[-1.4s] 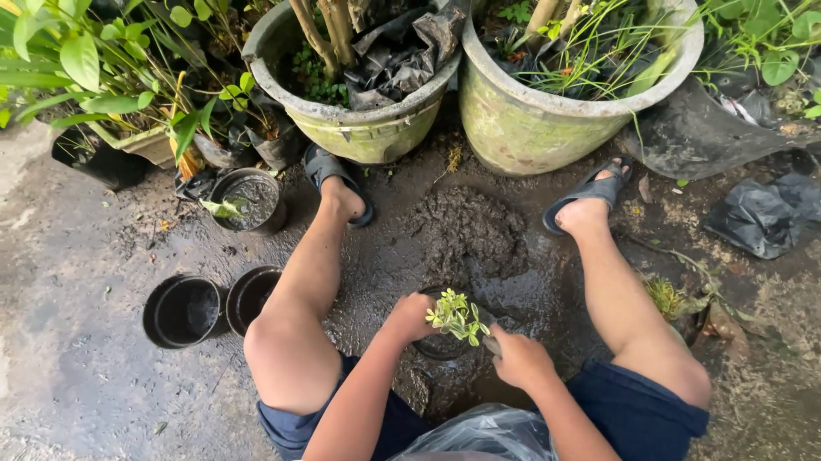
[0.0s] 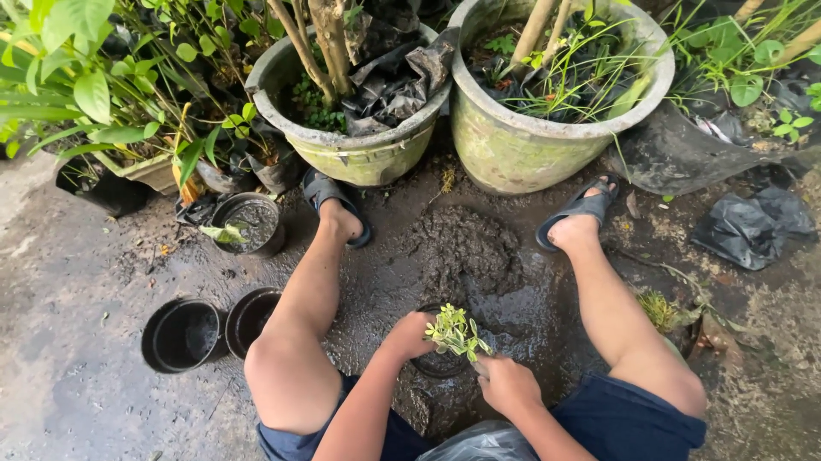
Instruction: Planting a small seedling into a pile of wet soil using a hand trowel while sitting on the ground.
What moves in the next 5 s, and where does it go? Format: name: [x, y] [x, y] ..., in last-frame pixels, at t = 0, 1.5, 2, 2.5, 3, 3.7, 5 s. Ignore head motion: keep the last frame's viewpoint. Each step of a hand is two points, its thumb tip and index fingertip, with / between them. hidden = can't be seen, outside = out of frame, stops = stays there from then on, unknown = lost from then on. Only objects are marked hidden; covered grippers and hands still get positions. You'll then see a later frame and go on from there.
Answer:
small variegated seedling: [455, 333] [450, 336] [450, 336] [450, 336] [450, 336] [435, 307] [439, 289]
hand trowel: [478, 355] [477, 329] [470, 318] [510, 344] [494, 357] [476, 341] [468, 336]
left hand: [431, 348]/[434, 333] [432, 295]/[424, 290] [421, 302]/[422, 294] [410, 331]/[404, 322] [405, 334]/[403, 328] [410, 323]/[401, 300] [435, 312]/[433, 303]
right hand: [486, 381]/[479, 365] [481, 335]/[484, 338] [477, 333]/[479, 332] [527, 360]/[533, 355] [511, 373]/[514, 367] [486, 369]/[489, 353] [483, 363]/[481, 348]

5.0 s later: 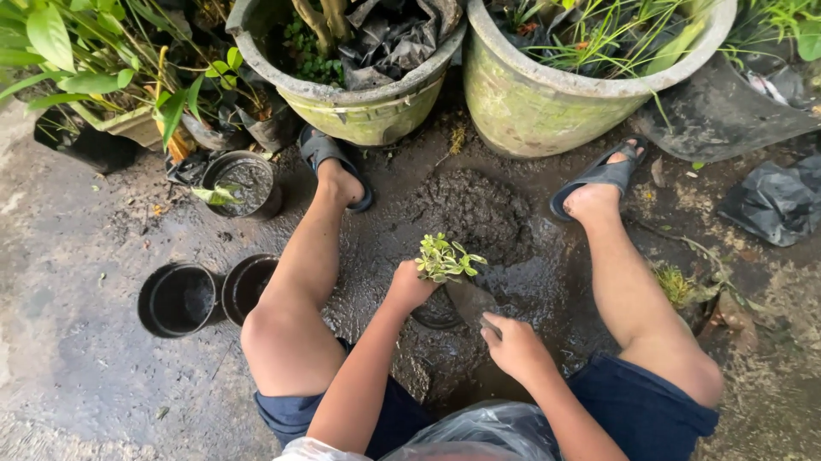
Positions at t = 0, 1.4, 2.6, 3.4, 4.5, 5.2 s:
small variegated seedling: [445, 259] [446, 257] [451, 261] [449, 263] [453, 281] [456, 273]
hand trowel: [473, 305] [481, 300] [470, 308] [487, 308] [483, 298] [477, 322]
left hand: [441, 279]/[438, 269] [444, 285]/[441, 276] [442, 286]/[437, 277] [442, 289]/[439, 279] [432, 285]/[428, 290] [430, 292]/[428, 281]
right hand: [488, 333]/[487, 318] [490, 348]/[486, 320] [481, 352]/[465, 331] [519, 348]/[500, 319] [501, 311]/[491, 297] [494, 356]/[497, 343]

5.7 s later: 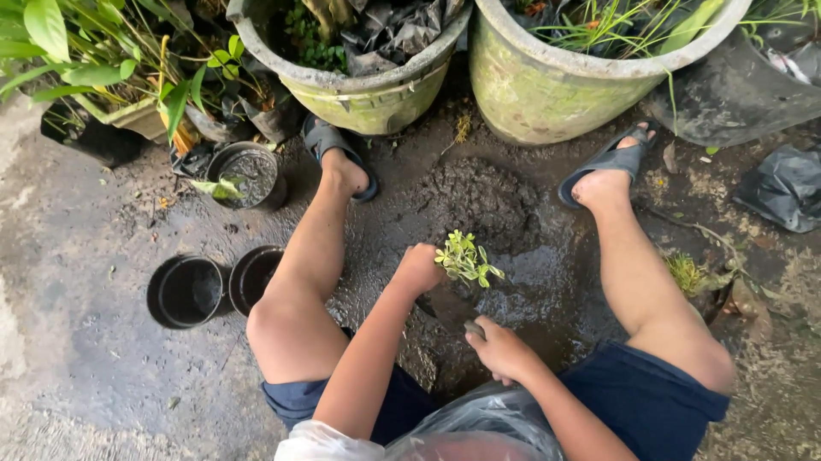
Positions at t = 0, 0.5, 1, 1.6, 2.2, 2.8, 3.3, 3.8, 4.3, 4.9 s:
hand trowel: [458, 315] [493, 313] [458, 308] [465, 310] [460, 318] [491, 302] [491, 298] [492, 296] [502, 293] [522, 261]
small black pot with soil: [446, 291] [446, 291] [446, 291] [446, 291] [446, 291] [446, 291] [446, 291] [446, 291] [453, 279] [461, 281]
left hand: [441, 277]/[437, 268] [437, 277]/[437, 267] [448, 276]/[440, 270] [450, 275]/[440, 272] [451, 275]/[441, 275] [451, 271]/[438, 277] [451, 274]/[439, 277] [454, 275]/[441, 274] [425, 294]/[416, 285] [504, 297]/[490, 307]
right hand: [474, 337]/[475, 331] [513, 337]/[516, 330] [474, 325]/[478, 318] [494, 328]/[500, 320] [481, 337]/[486, 328] [507, 326]/[506, 307] [502, 317]/[496, 296] [504, 323]/[504, 300] [521, 321]/[524, 300] [541, 280]/[556, 273]

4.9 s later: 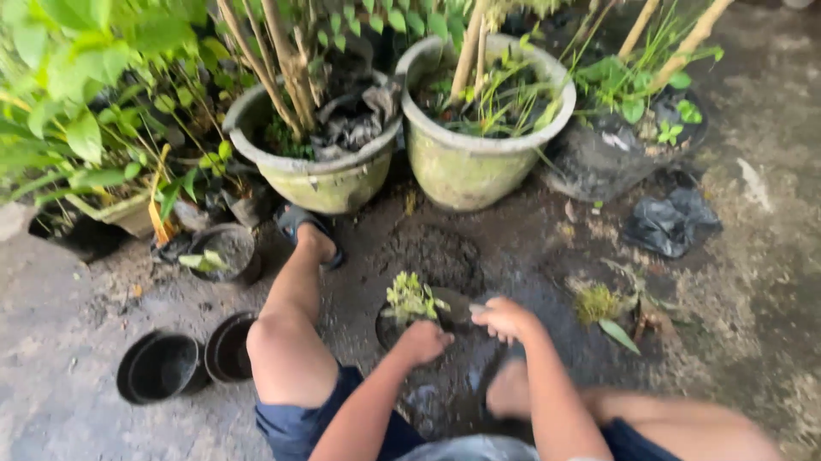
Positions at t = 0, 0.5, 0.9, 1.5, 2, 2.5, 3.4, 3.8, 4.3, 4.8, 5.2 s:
small variegated seedling: [413, 297] [413, 297] [413, 297] [413, 297] [413, 297] [413, 297] [413, 297] [404, 316] stops
hand trowel: [459, 306] [469, 277] [454, 250] [418, 242] [473, 295] [475, 305] [461, 303] [463, 344] [447, 335] [437, 336] [432, 343]
left hand: [447, 336]/[438, 348] [477, 345]/[474, 343] [356, 209]/[376, 212] [396, 210]/[418, 230] [414, 269]/[404, 267] [418, 268]/[413, 272] [365, 295]/[369, 278] [387, 343]/[384, 327] [400, 329]/[396, 335] [393, 325]/[391, 335] [393, 323]/[390, 335]
right hand: [475, 318]/[489, 313] [479, 297]/[484, 299] [450, 261]/[456, 269] [406, 240]/[413, 241] [473, 319]/[491, 325] [481, 325]/[494, 329] [463, 325]/[482, 317] [481, 362]/[490, 352] [457, 357]/[468, 343] [444, 358]/[460, 352] [441, 361]/[458, 358]

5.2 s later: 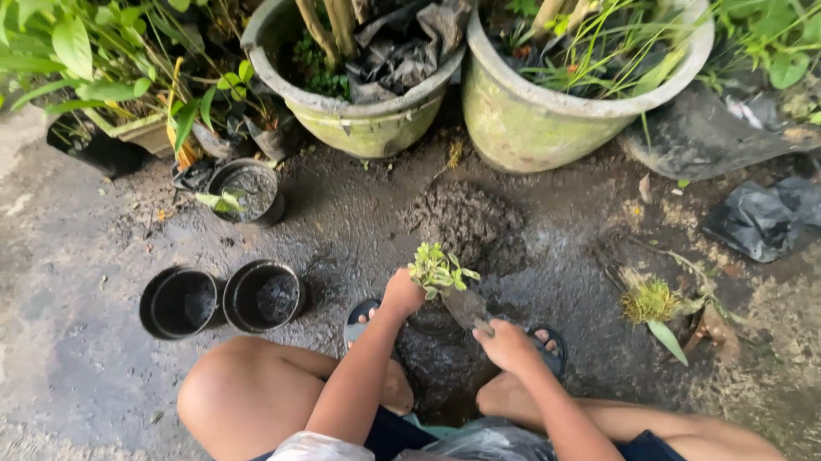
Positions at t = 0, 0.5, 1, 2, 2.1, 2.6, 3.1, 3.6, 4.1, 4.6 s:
left hand: [425, 277]/[420, 289] [426, 283]/[425, 277] [427, 283]/[424, 279] [426, 282]/[423, 277] [424, 281]/[424, 275] [430, 281]/[427, 274] stops
right hand: [476, 332]/[492, 328] [480, 322]/[488, 329] [484, 323]/[494, 331] [482, 322]/[498, 332] [486, 319]/[499, 330] [485, 343]/[480, 321] [486, 327]/[477, 321] stops

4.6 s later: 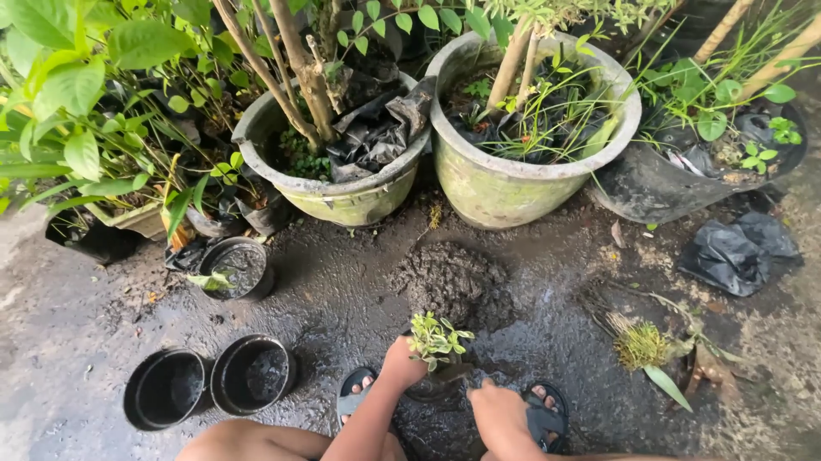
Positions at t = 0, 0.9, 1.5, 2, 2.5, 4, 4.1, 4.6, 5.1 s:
hand trowel: [458, 375] [456, 383] [460, 376] [457, 384] [455, 388] stops
right hand: [481, 404]/[478, 403] [477, 412]/[472, 411] [485, 406]/[478, 399] [491, 423]/[475, 410] [488, 422]/[473, 419] [496, 428]/[474, 421] [493, 432]/[476, 420] [501, 432]/[484, 426] [504, 434]/[475, 427]

